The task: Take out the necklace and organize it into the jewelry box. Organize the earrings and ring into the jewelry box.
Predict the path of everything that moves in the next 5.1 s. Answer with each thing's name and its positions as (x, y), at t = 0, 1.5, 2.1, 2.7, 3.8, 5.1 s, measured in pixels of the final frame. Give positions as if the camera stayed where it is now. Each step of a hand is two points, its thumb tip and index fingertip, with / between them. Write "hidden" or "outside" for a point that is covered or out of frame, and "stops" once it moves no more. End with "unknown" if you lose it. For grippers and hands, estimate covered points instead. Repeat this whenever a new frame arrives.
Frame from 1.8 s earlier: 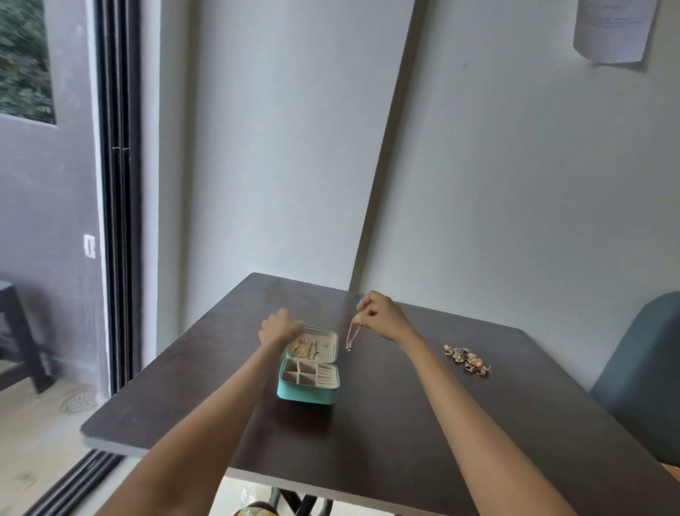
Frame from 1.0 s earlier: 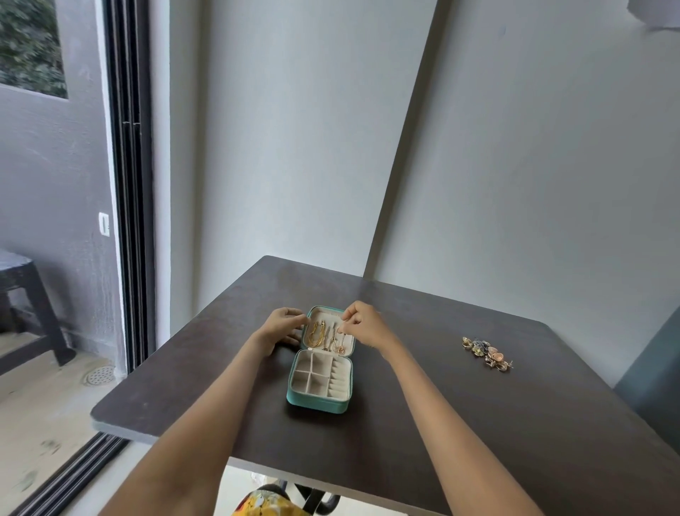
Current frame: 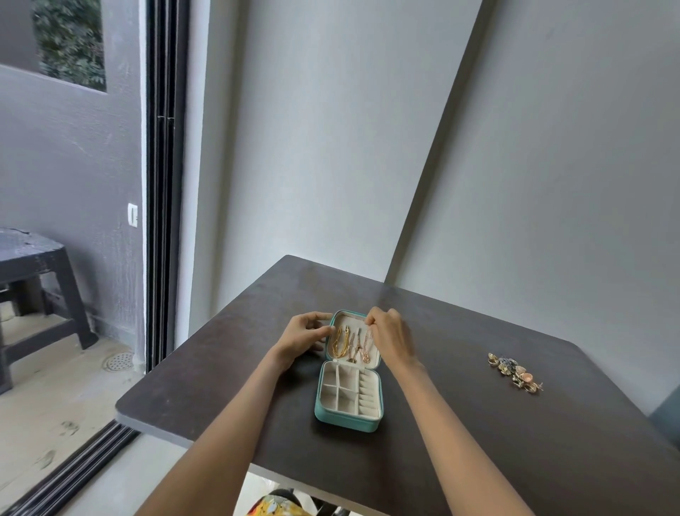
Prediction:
teal jewelry box: (351, 377) (349, 373) (348, 371) (349, 370) (348, 374) (411, 384)
rose gold necklace: (365, 349) (368, 339) (365, 341) (366, 343) (422, 363) (422, 363)
left hand: (334, 330)/(334, 320) (330, 327)/(329, 306) (330, 326)/(328, 309) (330, 325)/(329, 310) (330, 321)/(337, 324) (368, 325)/(378, 338)
right hand: (379, 323)/(371, 322) (377, 372)/(363, 357) (387, 362)/(368, 353) (392, 363)/(367, 347) (371, 359)/(365, 346) (440, 370)/(431, 376)

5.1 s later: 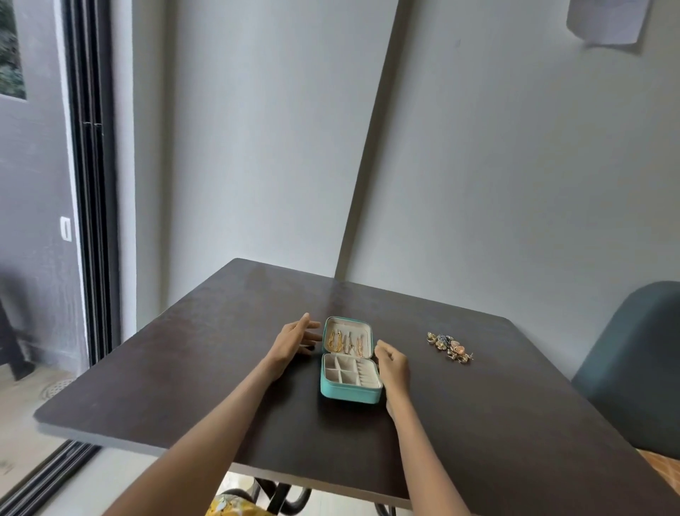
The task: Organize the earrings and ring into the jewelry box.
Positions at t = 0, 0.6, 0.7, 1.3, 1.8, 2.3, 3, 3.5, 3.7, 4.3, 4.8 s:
round rose gold earring: (455, 345) (455, 345) (455, 345) (452, 340) (451, 337) (463, 323) (355, 362) (348, 375) (341, 383) stops
round rose gold earring: (460, 350) (460, 350) (460, 350) (466, 348) (470, 346) (473, 326) (376, 348) (357, 370) (349, 380) (340, 385) (340, 385)
left hand: (309, 315)/(320, 327) (414, 325)/(422, 322) (433, 336)/(442, 334) (454, 335)/(457, 333) (447, 335)/(447, 329) (464, 318)/(462, 320) (357, 360)/(352, 364) (343, 380)/(337, 373) (337, 381)/(333, 370) (341, 363)/(342, 363) (420, 338)/(427, 339)
right hand: (377, 349)/(369, 356) (460, 357)/(452, 346) (476, 359)/(468, 349) (459, 343)/(470, 347) (472, 339)/(471, 345) (480, 320)/(476, 320) (380, 337)/(377, 343) (360, 361)/(364, 369) (345, 368)/(353, 380) (349, 355)/(347, 376) (463, 350)/(455, 346)

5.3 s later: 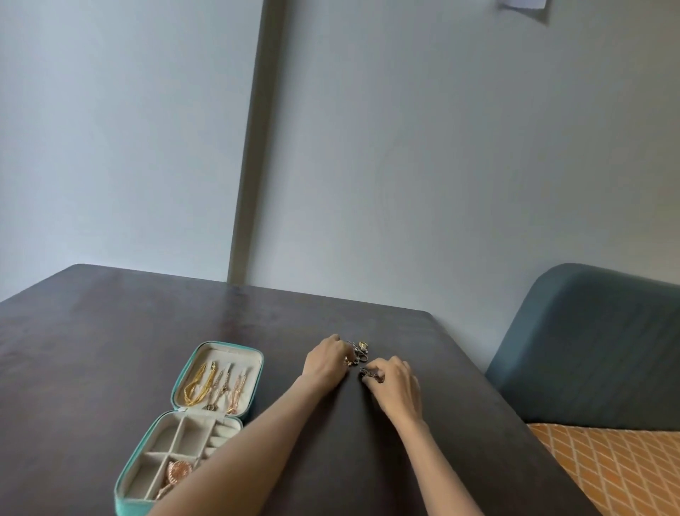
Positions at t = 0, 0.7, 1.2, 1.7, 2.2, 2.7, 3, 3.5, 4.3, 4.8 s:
gold earring: (345, 366) (344, 368) (345, 371) (303, 349) (161, 408) (179, 410) (165, 433) (166, 438) stops
gold earring: (368, 372) (362, 382) (363, 382) (336, 357) (177, 407) (192, 407) (175, 424) (171, 434) stops
left hand: (341, 360)/(351, 357) (339, 374)/(341, 354) (341, 375)/(342, 371) (310, 333)/(298, 351) (187, 395)/(159, 411) (189, 393)/(159, 413) (160, 394)/(148, 405) (162, 426)/(172, 410) (289, 361)/(294, 360) (346, 355)/(346, 341)
right hand: (365, 373)/(366, 366) (369, 385)/(365, 373) (359, 383)/(357, 383) (334, 357)/(327, 354) (183, 400)/(187, 445) (200, 401)/(194, 424) (176, 414)/(175, 423) (201, 419)/(178, 415) (288, 365)/(286, 372) (396, 381)/(395, 372)

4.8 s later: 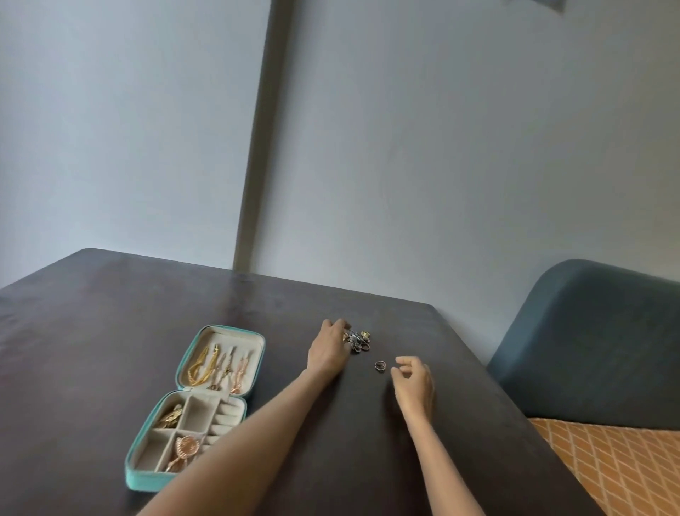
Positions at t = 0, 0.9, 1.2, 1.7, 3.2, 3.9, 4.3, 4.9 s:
silver earring: (356, 342) (356, 337) (353, 331) (345, 332) (326, 322) (342, 311) (338, 308) (282, 328)
silver earring: hidden hidden hidden hidden (358, 339) (361, 338) (365, 325) (298, 323)
dark beaded drop earring: hidden hidden (344, 357) (344, 358) (350, 373) stops
left hand: (348, 343)/(348, 330) (354, 333)/(350, 336) (348, 323)/(347, 330) (337, 334)/(342, 327) (326, 322)/(332, 311) (336, 307)/(344, 306) (331, 304)/(341, 302) (278, 328)/(278, 329)
right hand: (396, 370)/(396, 362) (385, 359)/(377, 356) (385, 358)/(375, 355) (343, 365)/(343, 355) (344, 362)/(337, 353) (360, 336)/(361, 329) (372, 327)/(368, 329) (293, 327)/(294, 326)

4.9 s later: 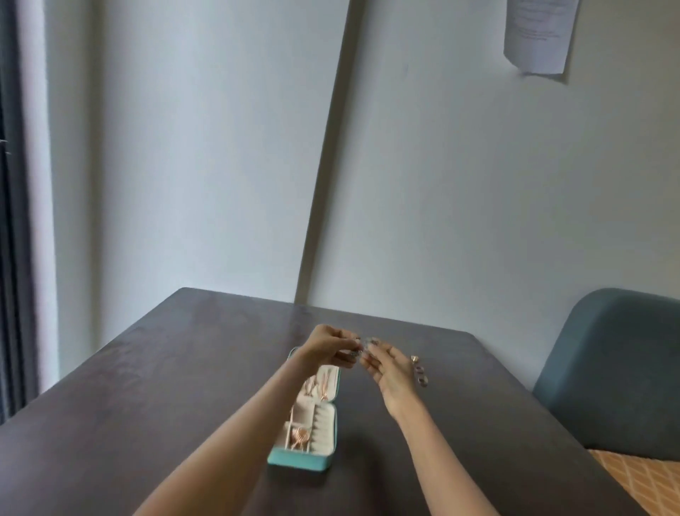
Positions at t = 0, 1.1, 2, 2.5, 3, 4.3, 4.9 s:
silver earring: (358, 348) (300, 399) (302, 417) (302, 417) (302, 417) (302, 417) hidden
silver earring: (371, 344) (308, 405) (304, 416) (304, 416) (304, 416) (304, 416) hidden
dark beaded drop earring: (408, 390) (408, 390) (408, 390) (407, 390) (407, 390) (398, 389) (409, 373)
left hand: (354, 349)/(354, 349) (292, 385)/(297, 371) (289, 396)/(293, 386) (363, 373)/(371, 374) (402, 375)/(408, 368) (405, 374)/(401, 370) (410, 352)/(408, 358)
right hand: (366, 348)/(366, 347) (310, 397)/(311, 396) (308, 407)/(312, 399) (374, 378)/(375, 379) (408, 393)/(410, 383) (424, 388)/(417, 383) (423, 382)/(418, 374)

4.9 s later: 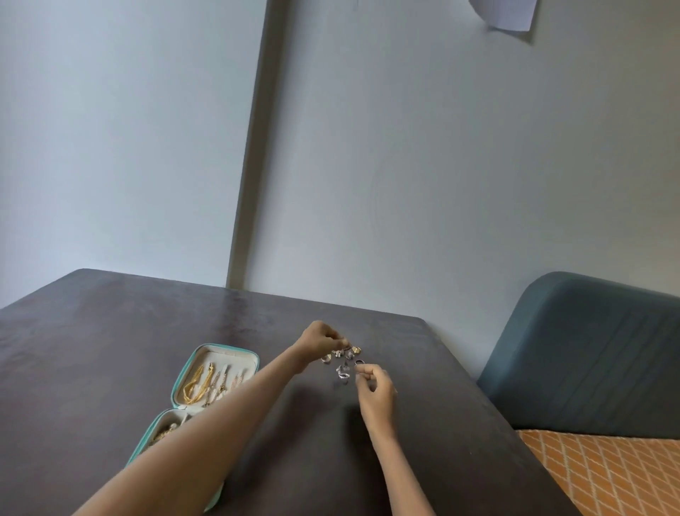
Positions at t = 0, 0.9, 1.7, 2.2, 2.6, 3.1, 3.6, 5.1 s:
dark beaded drop earring: (344, 367) (321, 324) (330, 316) (331, 310) (325, 314) (325, 324) (327, 319) (202, 327)
dark beaded drop earring: (338, 354) (338, 354) (338, 354) (338, 354) (338, 354) (336, 351) (336, 348) (252, 324)
left hand: (346, 344)/(344, 350) (331, 314)/(335, 315) (340, 303)/(341, 304) (335, 306)/(339, 308) (331, 302)/(333, 306) (326, 310)/(329, 312) (324, 309)/(328, 311) (220, 303)/(221, 307)
right hand: (358, 377)/(352, 370) (332, 301)/(331, 295) (326, 317)/(335, 306) (339, 332)/(330, 319) (371, 337)/(364, 327) (339, 337)/(346, 354) (338, 339)/(338, 343) (265, 307)/(264, 301)

